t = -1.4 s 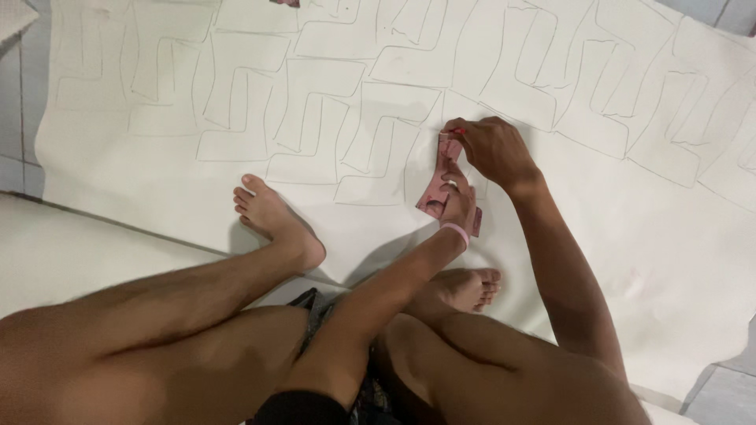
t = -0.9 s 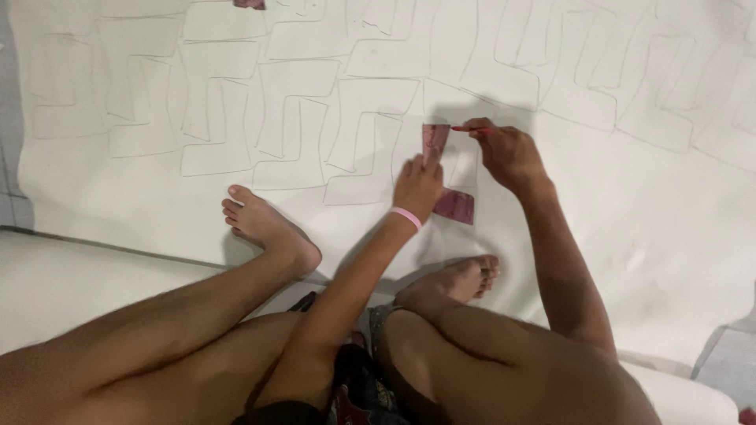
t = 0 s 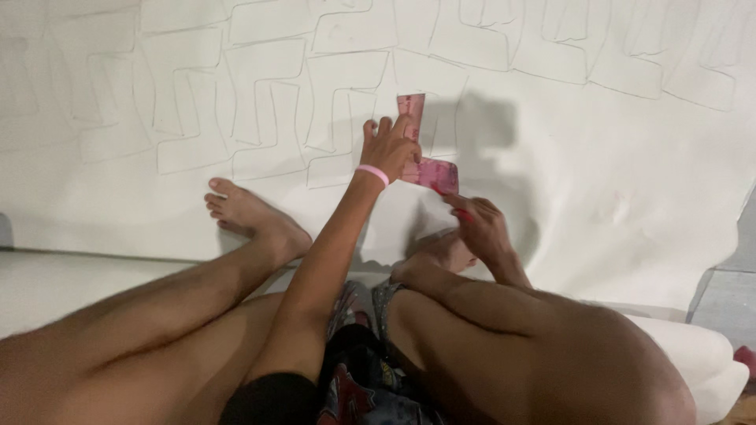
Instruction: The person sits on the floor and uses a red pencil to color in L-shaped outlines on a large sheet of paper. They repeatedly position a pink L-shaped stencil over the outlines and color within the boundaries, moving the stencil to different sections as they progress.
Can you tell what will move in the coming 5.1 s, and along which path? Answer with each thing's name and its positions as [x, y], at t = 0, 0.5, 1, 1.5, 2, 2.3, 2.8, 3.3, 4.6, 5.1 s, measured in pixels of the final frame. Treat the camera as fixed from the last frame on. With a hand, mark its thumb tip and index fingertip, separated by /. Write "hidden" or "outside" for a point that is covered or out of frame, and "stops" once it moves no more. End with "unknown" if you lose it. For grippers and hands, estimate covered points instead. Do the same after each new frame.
pink L-shaped stencil: [416, 159] [415, 158] [412, 154] [454, 105] [516, 119] [512, 115] [512, 110] [512, 113] [520, 104] [503, 78]
red pencil: [452, 205] [447, 197] [526, 260] [576, 198] [551, 169] [556, 162] [558, 158] [557, 159] [511, 166] [487, 105]
left hand: [404, 160]/[413, 162] [396, 165]/[413, 160] [397, 163]/[418, 144] [482, 112]/[458, 94] [501, 155]/[470, 102] [499, 163]/[469, 101] [499, 164]/[466, 99] [500, 166]/[469, 100] [235, 145]/[230, 171] [429, 107]/[395, 92]
right hand: [456, 211]/[448, 199] [453, 201]/[445, 193] [531, 263]/[524, 254] [576, 196]/[569, 194] [506, 187]/[524, 147] [512, 181]/[523, 141] [511, 177]/[523, 138] [512, 180]/[523, 140] [526, 169]/[505, 173] [495, 111]/[494, 107]

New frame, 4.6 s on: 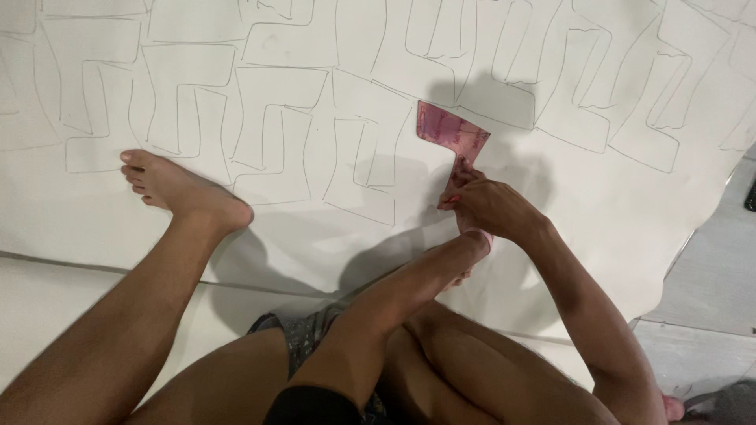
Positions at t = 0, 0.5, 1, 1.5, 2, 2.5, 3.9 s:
pink L-shaped stencil: [463, 142] [435, 122] [448, 135] [456, 138] [455, 142] [455, 144] [415, 205]
red pencil: [449, 203] [426, 141] [438, 94] [510, 140] [472, 213] [462, 232] [487, 245]
left hand: [137, 158]/[142, 179] [353, 143]/[323, 120] [462, 189]/[465, 170] [460, 188]/[462, 169] [446, 179]/[454, 168] [440, 189]/[463, 179] [396, 213]/[404, 175]
right hand: [463, 208]/[443, 209] [433, 148]/[433, 144] [436, 102]/[432, 96] [511, 145]/[506, 135] [480, 213]/[473, 195] [467, 238]/[462, 221] [452, 246]/[461, 224]

